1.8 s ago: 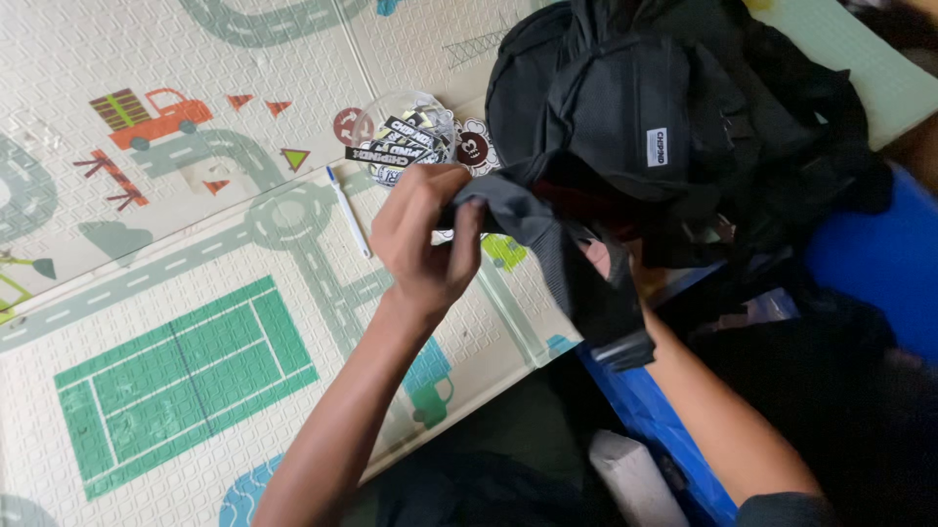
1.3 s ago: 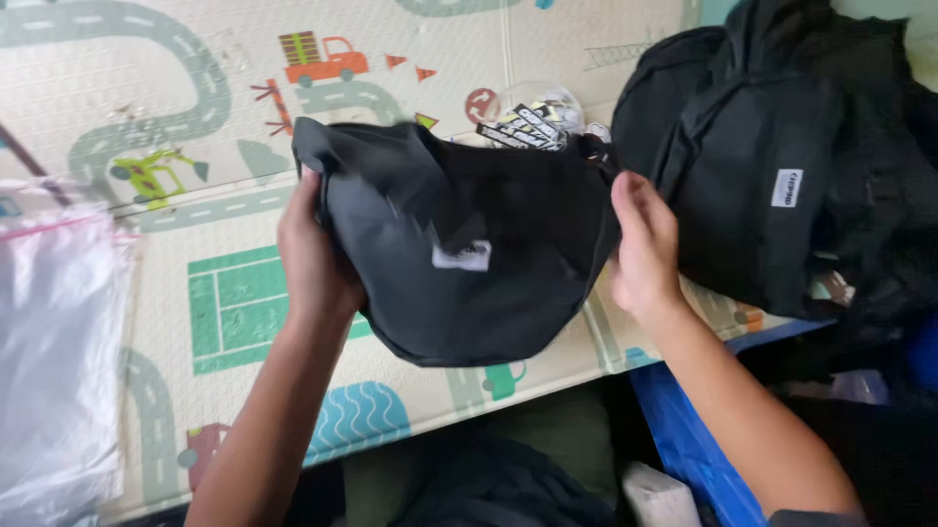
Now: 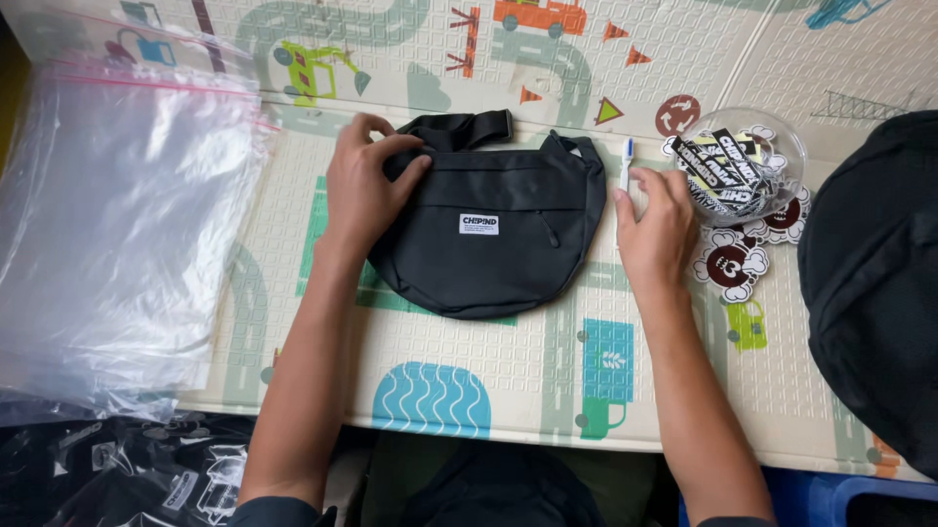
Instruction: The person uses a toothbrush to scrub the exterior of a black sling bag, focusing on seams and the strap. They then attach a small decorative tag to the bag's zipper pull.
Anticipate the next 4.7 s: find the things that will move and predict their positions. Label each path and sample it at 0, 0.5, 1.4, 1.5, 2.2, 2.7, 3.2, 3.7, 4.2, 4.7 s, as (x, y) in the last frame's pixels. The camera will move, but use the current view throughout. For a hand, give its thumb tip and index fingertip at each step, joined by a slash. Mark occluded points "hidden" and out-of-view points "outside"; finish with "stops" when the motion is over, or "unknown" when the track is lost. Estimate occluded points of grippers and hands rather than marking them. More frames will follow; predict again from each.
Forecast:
black sling bag: (487, 222) (487, 223) (535, 239) (547, 237) (527, 242) (522, 239) (512, 236) (510, 233) (519, 238) (519, 234)
white toothbrush: (624, 183) (630, 184) (435, 198) (451, 195) (573, 189) (618, 172) (588, 179) (615, 161) (470, 202) (513, 183)
left hand: (425, 161)/(418, 145) (392, 157)/(359, 121) (418, 187)/(407, 183) (413, 189)/(406, 185) (416, 184)/(404, 181) (409, 185)/(398, 177) (396, 182)/(388, 172) (393, 173)/(385, 166) (415, 186)/(398, 172) (398, 197)/(401, 176)
right hand: (620, 195)/(633, 179) (638, 198)/(634, 176) (458, 197)/(445, 192) (474, 199)/(463, 196) (592, 196)/(586, 193) (633, 175)/(634, 175) (600, 188)/(603, 182) (636, 167)/(632, 163) (494, 203)/(493, 212) (543, 188)/(540, 186)

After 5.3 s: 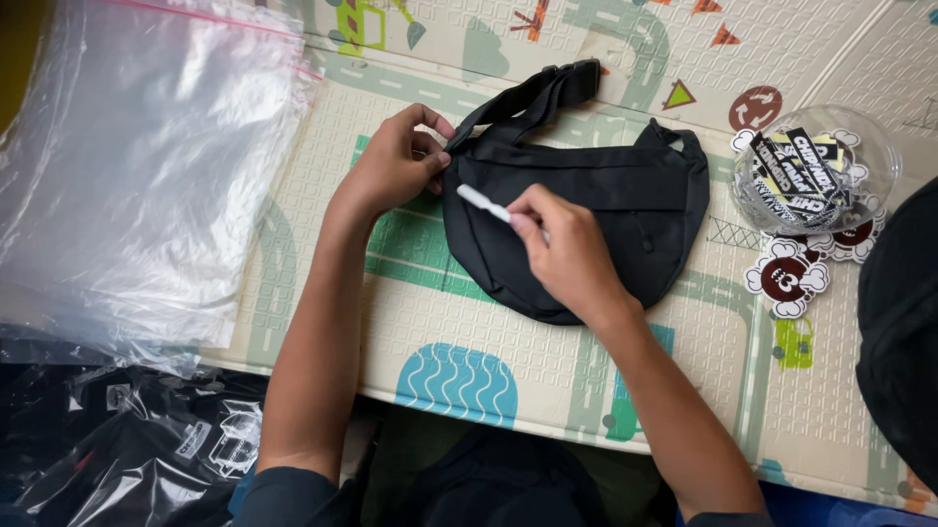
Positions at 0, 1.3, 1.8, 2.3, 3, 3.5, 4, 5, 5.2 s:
black sling bag: (579, 217) (572, 216) (569, 213) (570, 213) (562, 209) (529, 198) stops
white toothbrush: (503, 214) (660, 167) (676, 164) (625, 167) (684, 159) (647, 162) (628, 183) (588, 158) (653, 158)
left hand: (442, 162)/(450, 139) (441, 172)/(486, 141) (444, 171)/(485, 160) (448, 174)/(493, 154) (440, 160)/(476, 150) (413, 132)/(444, 133) (437, 148)/(438, 110) (541, 172)/(545, 140) (540, 172)/(540, 133)
right hand: (510, 218)/(508, 217) (675, 175)/(670, 171) (696, 174)/(689, 172) (640, 174)/(640, 171) (701, 167)/(699, 167) (658, 164)/(656, 164) (644, 183)/(640, 179) (595, 162)/(596, 163) (660, 167)/(661, 163)

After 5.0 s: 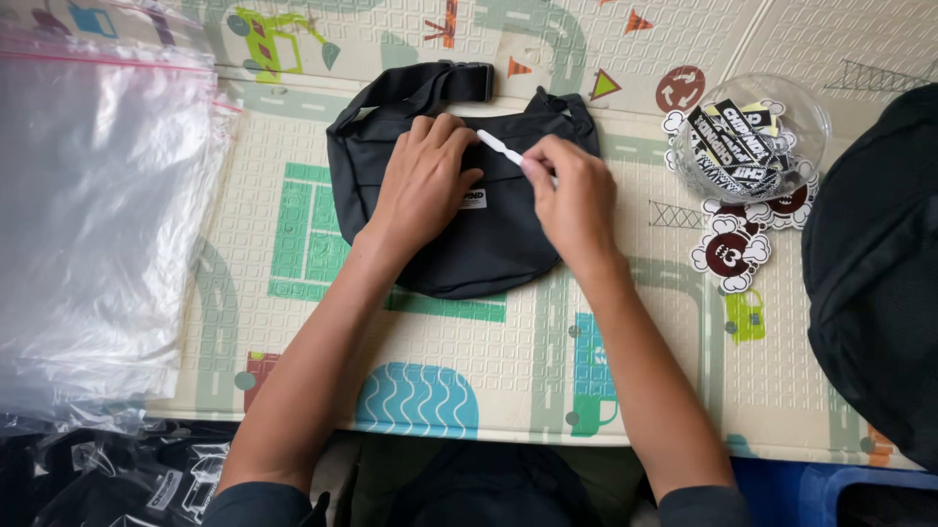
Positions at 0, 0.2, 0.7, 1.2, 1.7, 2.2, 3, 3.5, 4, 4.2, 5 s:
black sling bag: (472, 201) (467, 198) (464, 201) (463, 201) (462, 200) (446, 186) (448, 189) (447, 190) (458, 196) stops
white toothbrush: (517, 158) (584, 150) (621, 146) (565, 153) (610, 158) (564, 192) (579, 197) (528, 249) (494, 273) (533, 202) (547, 184)
left hand: (475, 177)/(474, 145) (473, 177)/(466, 140) (468, 182)/(462, 168) (461, 184)/(456, 170) (453, 178)/(453, 168) (435, 159)/(441, 147) (462, 142)/(452, 151) (420, 147)/(417, 147) (428, 150)/(428, 146) (425, 149)/(426, 147) (395, 152)/(407, 143)
right hand: (525, 162)/(526, 162) (592, 158)/(593, 155) (638, 147)/(635, 147) (574, 157)/(572, 153) (625, 159)/(622, 158) (571, 196)/(569, 200) (588, 203)/(584, 196) (537, 256)/(532, 252) (497, 272)/(494, 274) (543, 207)/(536, 202) (559, 187)/(554, 184)

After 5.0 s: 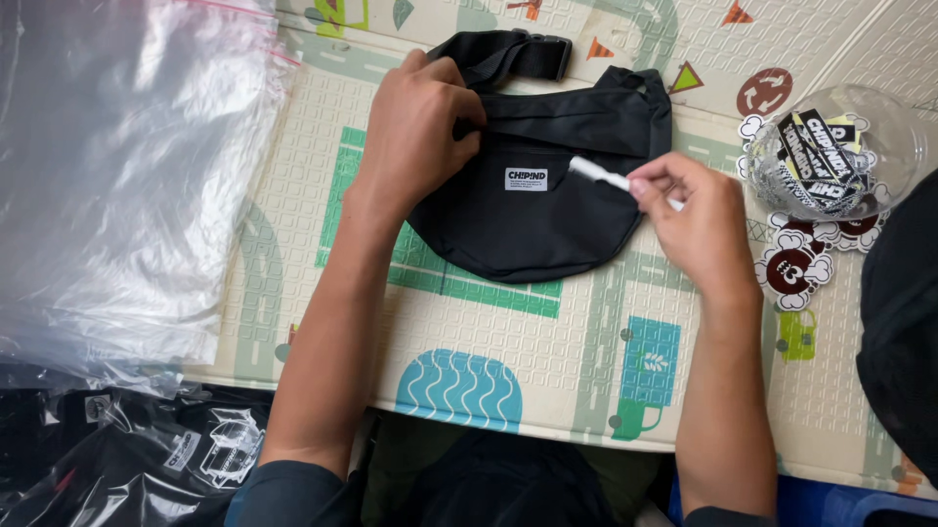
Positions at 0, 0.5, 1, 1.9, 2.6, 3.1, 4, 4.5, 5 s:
black sling bag: (531, 179) (528, 182) (545, 188) (530, 193) (497, 169) (514, 179) (525, 167) (542, 157) (506, 164)
white toothbrush: (623, 181) (570, 217) (526, 191) (564, 268) (684, 137) (706, 107) (711, 108) (688, 139) (668, 163)
left hand: (466, 130)/(481, 121) (466, 131)/(464, 129) (483, 135)/(478, 131) (466, 130)/(460, 125) (554, 175)/(564, 146) (599, 169)/(597, 167) (590, 214)/(573, 211) (596, 166)/(618, 129) (580, 203)/(564, 196)
right hand: (635, 186)/(630, 182) (580, 219)/(575, 220) (541, 189)/(528, 186) (573, 266)/(562, 268) (673, 148)/(670, 149) (681, 129)/(667, 137) (688, 122)/(696, 122) (698, 144)/(676, 160) (675, 164)/(665, 183)

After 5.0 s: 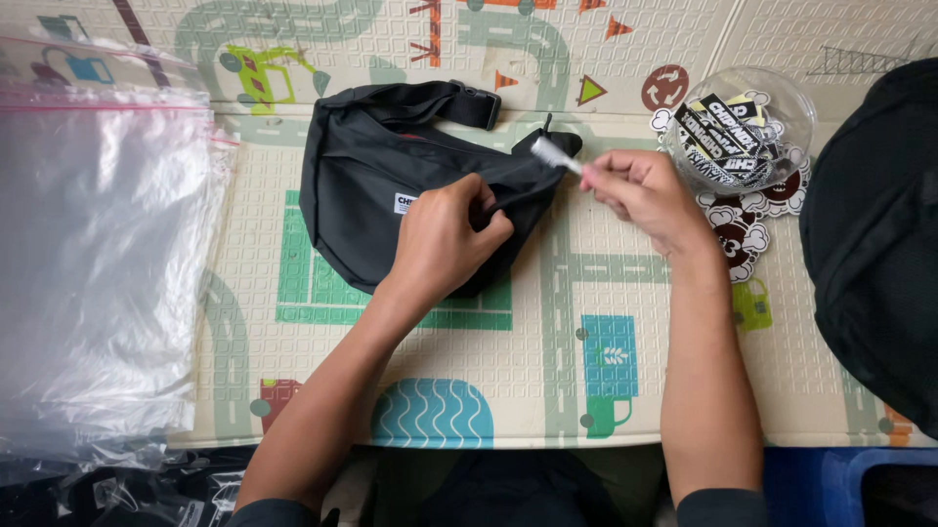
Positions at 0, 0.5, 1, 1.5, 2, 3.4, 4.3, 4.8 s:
black sling bag: (425, 198) (427, 201) (441, 197) (427, 198) (425, 201) (405, 201) stops
white toothbrush: (579, 168) (603, 131) (599, 133) (570, 122) (582, 108) (565, 153) (577, 161) (562, 177)
left hand: (501, 220)/(485, 216) (538, 231)/(496, 238) (540, 241)/(533, 172) (503, 162)/(496, 177) (528, 206)/(508, 201) (483, 177)/(475, 183) (499, 194)/(488, 198) (510, 247)/(484, 210)
right hand: (585, 168)/(582, 187) (610, 133)/(602, 143) (582, 152)/(576, 160) (547, 151)/(554, 157) (558, 136)/(558, 142) (569, 150)/(571, 186) (585, 154)/(585, 187) (566, 174)/(570, 204)

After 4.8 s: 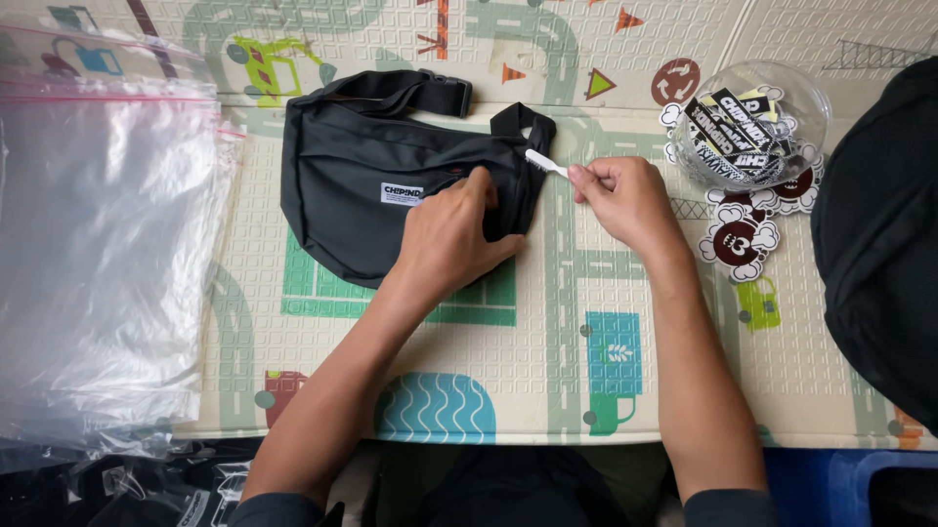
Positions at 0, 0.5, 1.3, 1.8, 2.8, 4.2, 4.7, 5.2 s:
black sling bag: (410, 193) (403, 188) (404, 193) (403, 193) (395, 183) (489, 152) (487, 136) (493, 151)
white toothbrush: (567, 173) (565, 146) (544, 165) (542, 178) (480, 242) (599, 150) (611, 131) (599, 134)
left hand: (514, 243)/(487, 206) (484, 192)/(478, 198) (473, 155)/(478, 177) (473, 144)/(477, 158) (454, 127)/(463, 141) (528, 244)/(506, 220) (519, 192)/(489, 193) (516, 179)/(496, 195)
right hand: (571, 170)/(575, 200) (569, 148)/(573, 178) (550, 172)/(555, 201) (544, 180)/(549, 206) (483, 240)/(493, 265) (595, 155)/(591, 134) (569, 154)/(595, 135) (575, 155)/(601, 135)

